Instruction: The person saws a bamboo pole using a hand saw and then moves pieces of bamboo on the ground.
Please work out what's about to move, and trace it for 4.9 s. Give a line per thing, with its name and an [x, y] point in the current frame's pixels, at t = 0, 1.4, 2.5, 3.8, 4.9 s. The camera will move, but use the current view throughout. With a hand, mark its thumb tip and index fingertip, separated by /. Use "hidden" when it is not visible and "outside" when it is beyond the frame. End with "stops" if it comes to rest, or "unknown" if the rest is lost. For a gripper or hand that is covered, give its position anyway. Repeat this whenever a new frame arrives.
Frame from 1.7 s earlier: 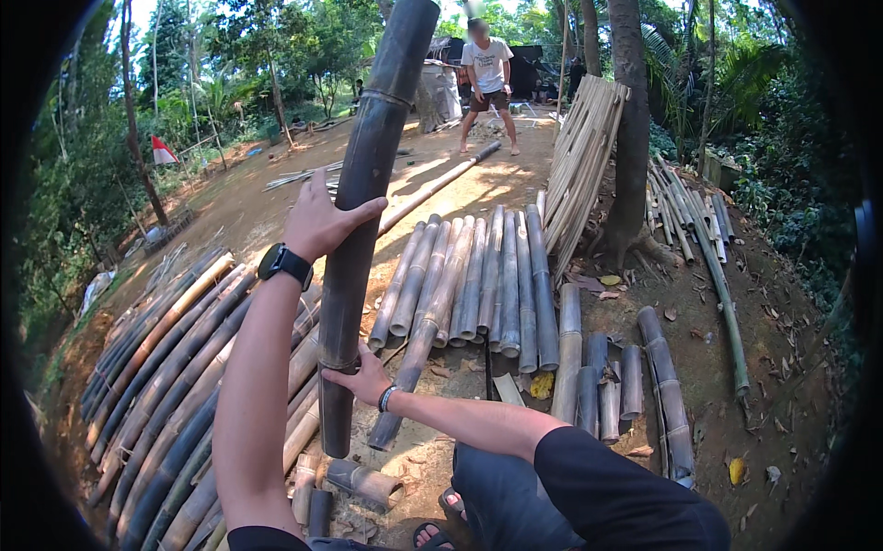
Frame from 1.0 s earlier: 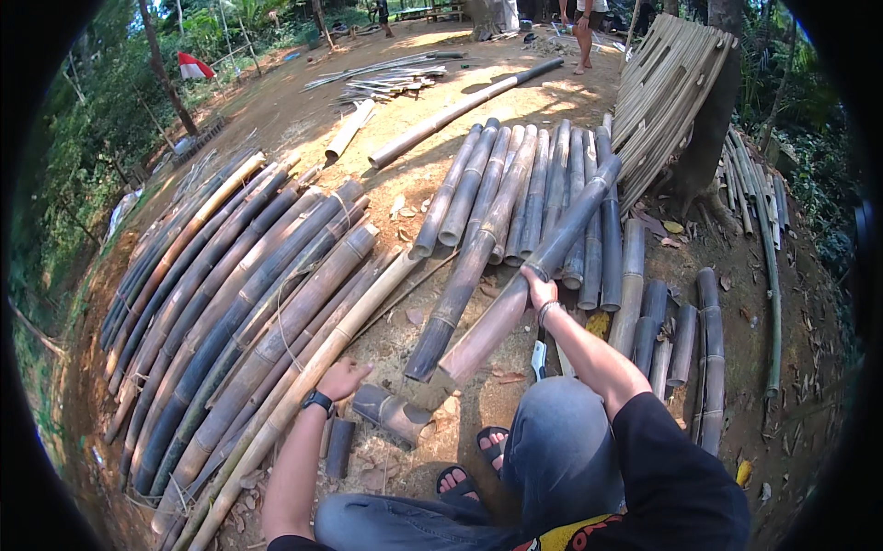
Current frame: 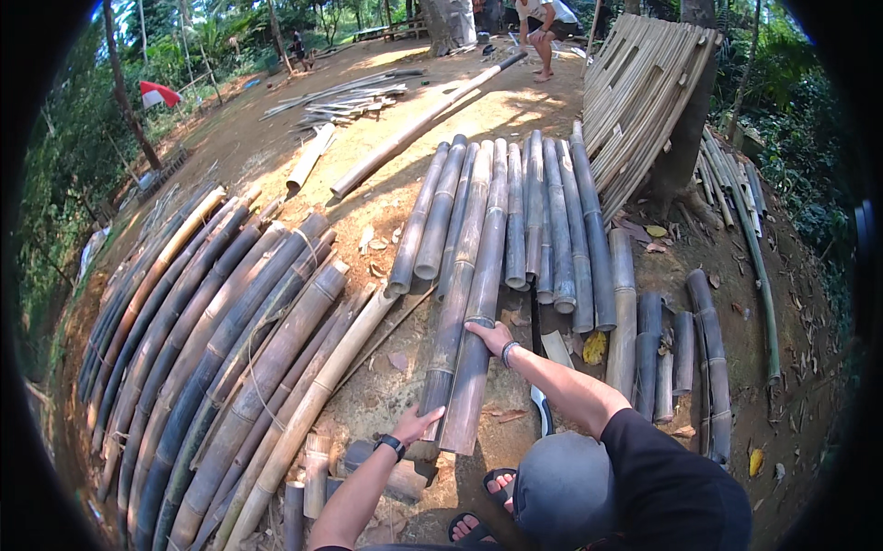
dark thick bamboo tube: [483, 306] [427, 390] [337, 454] [278, 298] [341, 431]
longer grey-brown bamboo pole: [457, 296] [343, 405] [324, 522] [264, 497] [336, 547]
left hand: [440, 410]/[433, 408] [323, 508]/[329, 507] outside [331, 529]/[303, 524] [390, 508]/[363, 498]
right hand: [465, 325]/[478, 330] [423, 399]/[455, 376] [404, 420]/[360, 400] [332, 322]/[314, 278] [389, 409]/[345, 392]

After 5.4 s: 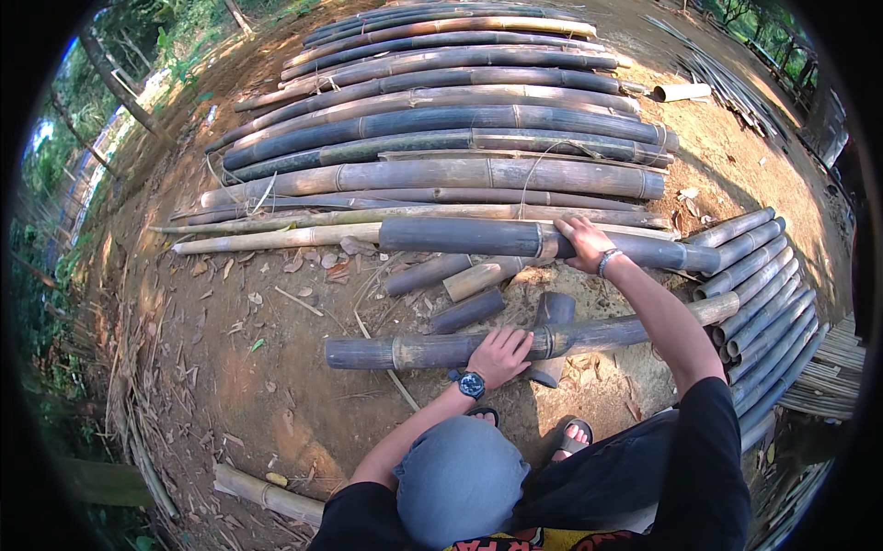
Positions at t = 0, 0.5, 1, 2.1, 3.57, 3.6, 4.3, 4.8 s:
dark thick bamboo tube: [552, 241] [544, 255] [555, 255] [555, 255] [488, 279] [479, 287] [427, 340] [429, 347]
longer grey-brown bamboo pole: [545, 342] [530, 341] [536, 338] [530, 336] [475, 336] [473, 336] [628, 318] [676, 324]
left hand: [525, 364]/[531, 336] [487, 361]/[492, 327] [489, 357]/[494, 326] [361, 348]/[334, 341] [371, 341]/[337, 335] [371, 341]/[334, 338] [312, 345]/[295, 361] [295, 330]/[295, 341]
right hand: [569, 262]/[558, 222] [540, 278]/[543, 248] [527, 320]/[544, 299] [568, 352]/[567, 316] [541, 297]/[522, 249] [534, 307]/[517, 258] [487, 358]/[473, 314] [490, 367]/[470, 323]

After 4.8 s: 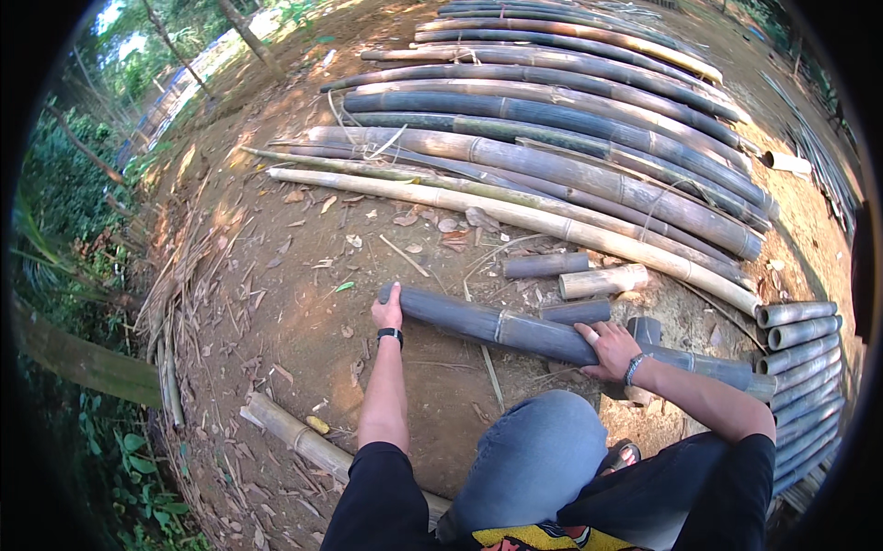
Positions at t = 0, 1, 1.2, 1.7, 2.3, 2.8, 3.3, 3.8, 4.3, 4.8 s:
dark thick bamboo tube: [538, 336] [612, 347] [611, 348] [626, 355] [632, 358] [625, 357] [618, 356] [617, 355] [601, 344] [599, 341]
longer grey-brown bamboo pole: [745, 382] [764, 381] stops
left hand: [400, 282]/[393, 292] [387, 272]/[374, 293] [388, 267]/[378, 285] [402, 274]/[382, 293] [425, 264]/[410, 284] [419, 266]/[407, 284] [410, 268]/[400, 285] [390, 271]/[385, 287] [375, 277]/[377, 284] [374, 277]/[376, 288]
right hand: [590, 371]/[587, 324] [735, 350]/[739, 355] [729, 358]/[735, 361] [723, 363]/[727, 369] [720, 366]/[727, 370] [722, 367]/[725, 370] [724, 370]/[727, 373] [730, 370]/[733, 375] [731, 357]/[732, 359] [731, 356]/[731, 359]

